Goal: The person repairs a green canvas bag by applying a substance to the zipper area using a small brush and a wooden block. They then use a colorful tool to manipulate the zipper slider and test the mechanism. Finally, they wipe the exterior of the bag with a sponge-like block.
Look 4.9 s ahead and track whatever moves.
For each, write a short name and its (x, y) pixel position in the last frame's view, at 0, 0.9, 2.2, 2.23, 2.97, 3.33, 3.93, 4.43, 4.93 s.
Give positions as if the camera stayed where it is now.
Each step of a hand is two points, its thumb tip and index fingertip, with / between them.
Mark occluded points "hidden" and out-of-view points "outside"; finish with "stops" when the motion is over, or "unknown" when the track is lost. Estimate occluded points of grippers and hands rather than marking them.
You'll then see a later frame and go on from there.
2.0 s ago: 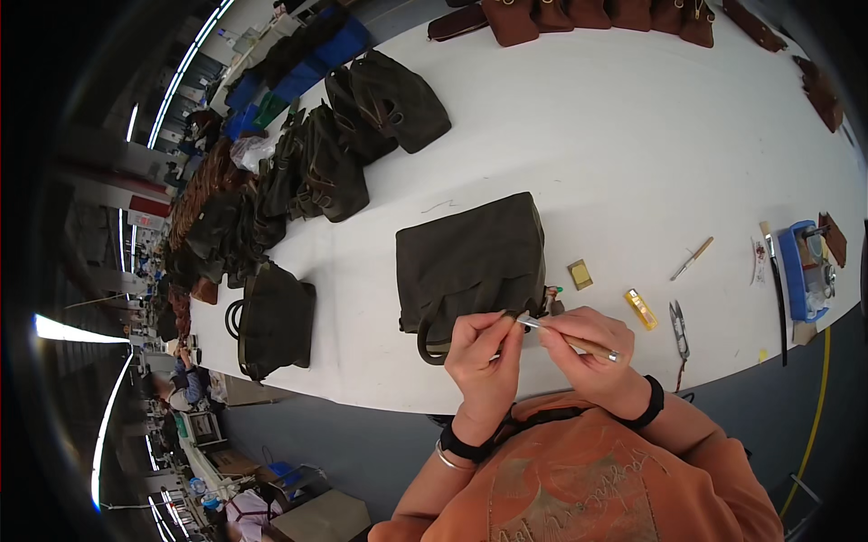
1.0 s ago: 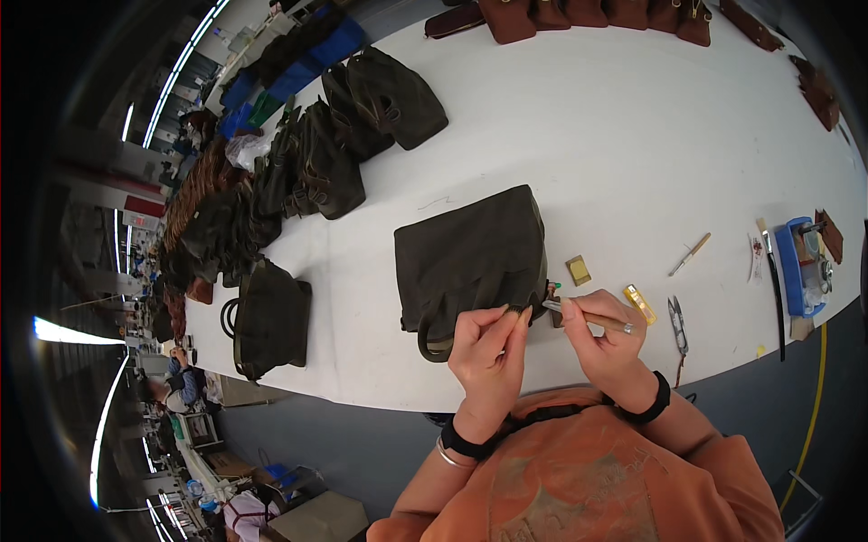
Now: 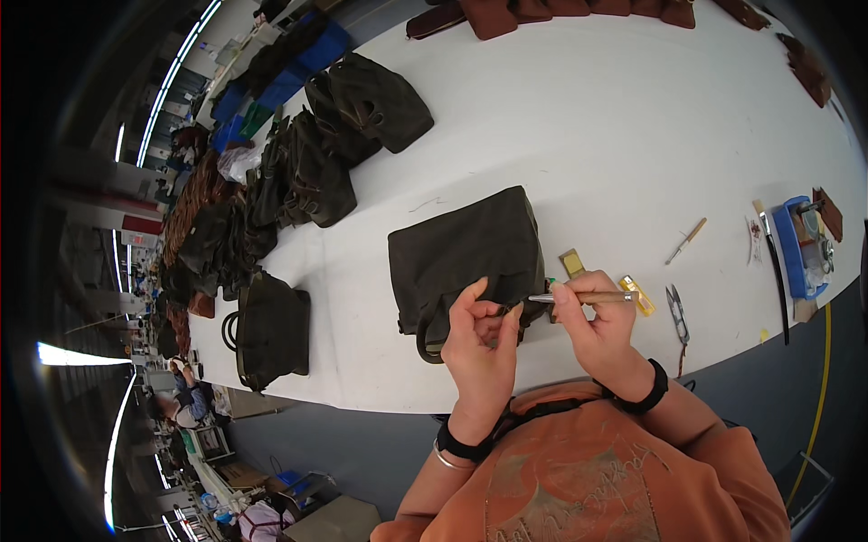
wooden-handled brush: (582, 297) (603, 282) (588, 284) (591, 281) (592, 286) (598, 279) (587, 295) (588, 298) (593, 282)
left hand: (513, 308)/(504, 298) (535, 304)/(528, 309) (542, 309)/(529, 313) stops

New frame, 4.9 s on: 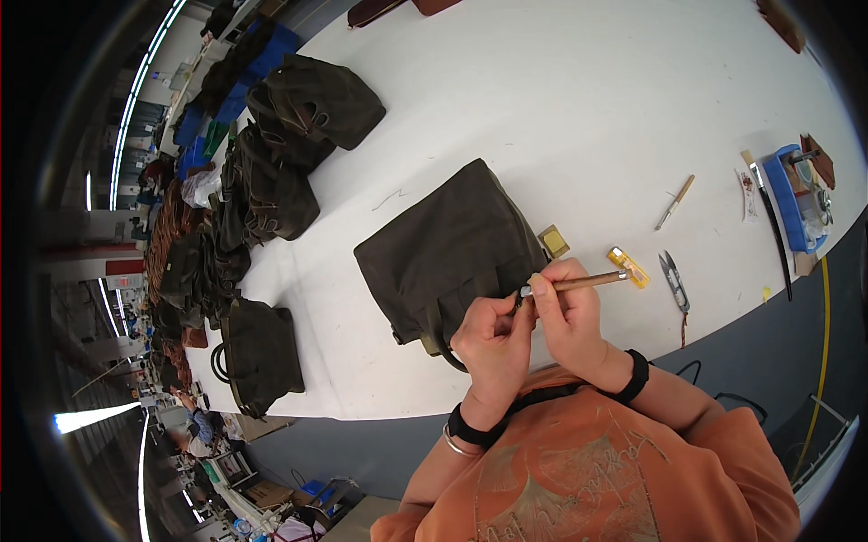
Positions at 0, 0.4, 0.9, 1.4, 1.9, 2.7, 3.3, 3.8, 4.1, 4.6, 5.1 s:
wooden-handled brush: (575, 283) (607, 197) (601, 206) stops
yellow sponge-like block: (553, 243) (553, 243) (552, 242) (541, 286) (528, 302) (535, 297) (524, 296) (523, 276) (534, 273) (531, 272) (535, 259)
left hand: (527, 300)/(514, 307) (517, 299)/(508, 303) (520, 301)/(510, 307) (515, 299)/(507, 299) (519, 302)/(511, 301) (517, 300)/(508, 298) (514, 304)/(508, 299) (513, 305)/(508, 296) (515, 301)/(508, 290) (515, 307)/(511, 299) (514, 300)/(507, 290)
right hand: (535, 280)/(540, 285) (592, 219)/(608, 228) (548, 247)/(565, 239) (540, 280)/(548, 292) (523, 286)/(546, 304) (530, 286)/(552, 302) (519, 288)/(540, 300) (515, 276)/(537, 284) (530, 272)/(545, 274) (516, 272)/(530, 269) (516, 254)/(532, 260)

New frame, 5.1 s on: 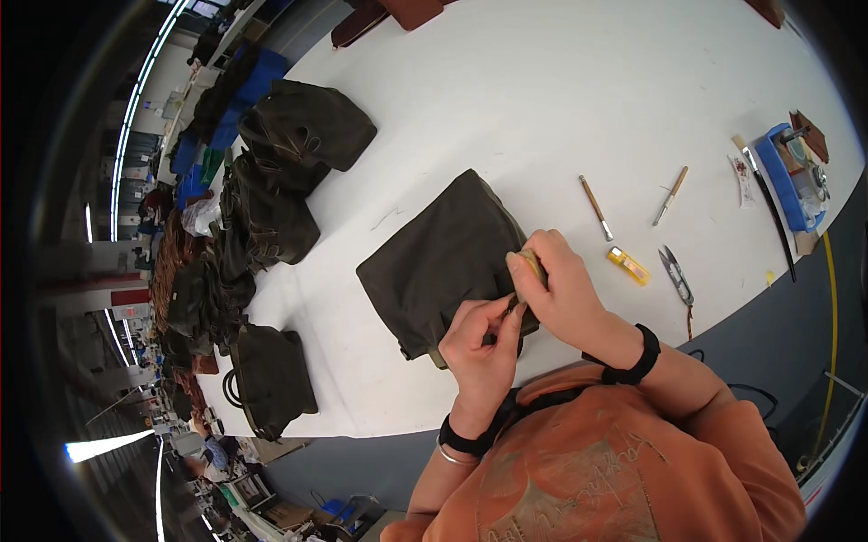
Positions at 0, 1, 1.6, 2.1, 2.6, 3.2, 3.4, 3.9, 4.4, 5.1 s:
dark green canvas bag: (446, 262) (446, 261) (445, 262) (446, 265) (448, 266) (447, 268) (448, 268) (449, 267) (446, 278) (414, 293)
yellow sponge-like block: (532, 268) (535, 292) (531, 280) (527, 264) (521, 316) (527, 316) (535, 303) (634, 210) (660, 187) (660, 187)
colorful green-capped tool with braided cord: hidden hidden hidden hidden hidden hidden hidden hidden (524, 294) (501, 302)
left hand: (516, 309)/(509, 299) (517, 311)/(509, 303) (519, 314)/(510, 307) (519, 320)/(510, 313) (518, 315)/(511, 306) (522, 316)/(516, 310) (522, 318)/(515, 312) (506, 323)/(498, 317) (474, 335)/(462, 332) (412, 363)/(402, 365)
right hand: (515, 263)/(531, 268) (518, 290)/(530, 286) (517, 272)/(531, 272) (511, 259)/(523, 255) (536, 314)/(525, 308) (551, 317)/(537, 310) (560, 298)/(546, 291) (641, 216)/(638, 200) (626, 223)/(633, 240) (521, 305)/(521, 287)

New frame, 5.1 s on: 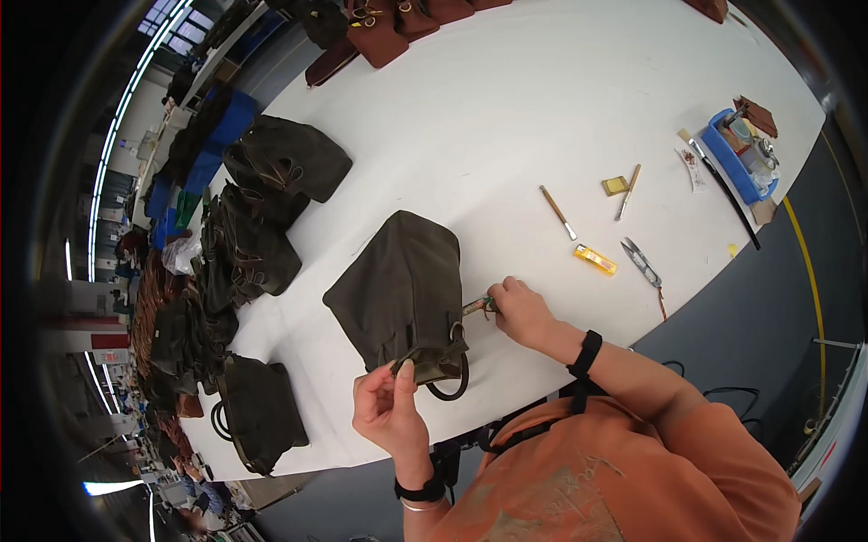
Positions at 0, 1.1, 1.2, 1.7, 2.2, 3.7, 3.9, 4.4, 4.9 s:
dark green canvas bag: (400, 298) (378, 317) (377, 310) (385, 293) stops
colorful green-capped tool with braided cord: (480, 304) (534, 302) (514, 299) (404, 270) (411, 276) (419, 271) (412, 271) (422, 268) (420, 279)
left hand: (404, 365)/(394, 368) (424, 365)/(413, 361) (429, 355)/(417, 351) (446, 334)/(433, 326) stops
right hand: (499, 312)/(497, 296) (558, 298)/(540, 261) (552, 294)/(535, 245) (463, 281)/(454, 284) (446, 306)/(452, 300) (453, 297)/(461, 288) (451, 296)/(458, 289) (453, 293)/(460, 289) (449, 303)/(455, 295)

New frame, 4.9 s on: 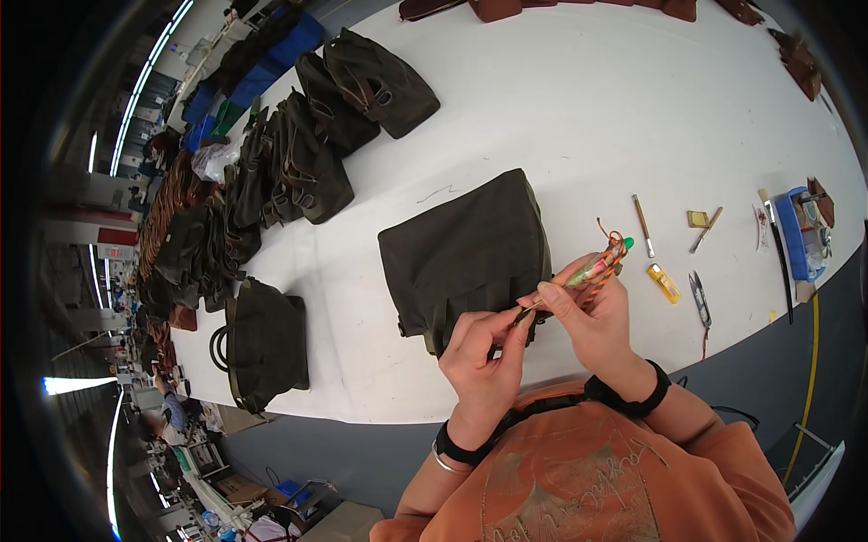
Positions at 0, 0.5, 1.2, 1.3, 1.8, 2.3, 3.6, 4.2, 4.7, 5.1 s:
dark green canvas bag: (467, 256) (465, 256) (464, 257) (464, 257) (466, 259) (466, 264) (451, 323) (453, 318) (472, 335) (494, 320)
colorful green-capped tool with braided cord: (594, 270) (589, 265) (586, 267) (586, 267) (588, 276) (581, 273) (539, 323) (422, 382) (457, 405) (462, 361)
left hand: (525, 321)/(515, 313) (525, 322)/(515, 314) (523, 324)/(513, 317) (523, 324)/(513, 316) (525, 324)/(515, 317) (525, 326)/(517, 319) (365, 357)/(362, 350) (405, 375)/(386, 355) (423, 373)/(413, 353) (454, 377)/(451, 362)
right hand: (547, 290)/(554, 283) (549, 287)/(552, 281) (547, 287)/(551, 284) (546, 289)/(550, 284) (542, 297)/(549, 293) (541, 296)/(549, 290) (526, 350)/(507, 357) (434, 383)/(409, 364) (449, 392)/(445, 378) (465, 365)/(462, 347)

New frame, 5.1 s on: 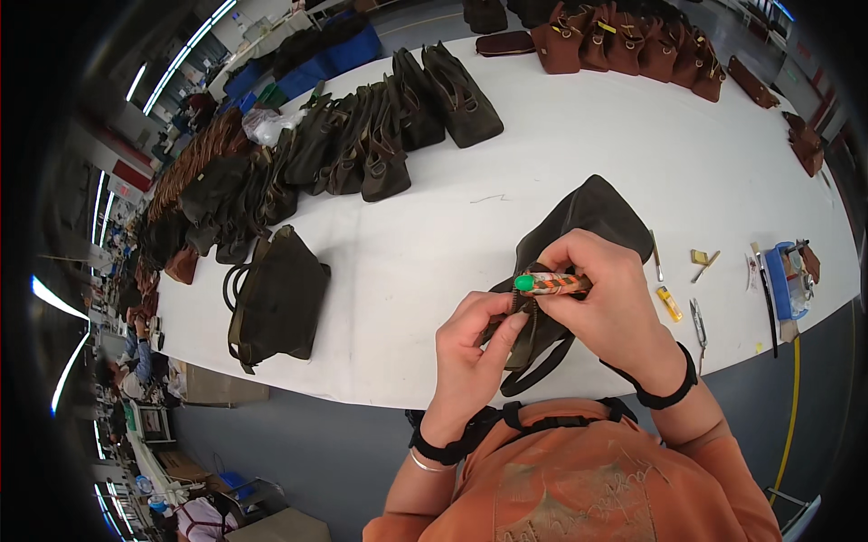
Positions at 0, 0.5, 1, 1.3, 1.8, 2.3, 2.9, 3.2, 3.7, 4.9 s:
dark green canvas bag: (572, 257) (579, 253) (552, 259) (555, 262) (552, 249) (559, 245) (557, 247) (562, 239) (567, 247) (572, 239)
colorful green-capped tool with braided cord: (547, 283) (562, 278) (537, 332) (518, 325) (552, 306) (565, 302) (625, 277) (662, 278) (664, 263) (630, 257)
left hand: (519, 318)/(519, 303) (523, 308)/(515, 296) (469, 288)/(456, 288) (474, 309)/(468, 279) (516, 322)/(514, 301) (515, 319)/(515, 308) (504, 306)/(499, 304) (537, 306)/(533, 303) (552, 319)/(546, 314) (553, 322)/(557, 309)
right hand: (546, 289)/(552, 268) (559, 281)/(555, 262) (535, 338)/(526, 311) (530, 328)/(522, 313) (545, 312)/(542, 300) (552, 314)/(546, 299) (616, 277)/(606, 287) (656, 273)/(633, 288) (637, 270)/(623, 286) (587, 289)/(594, 284)

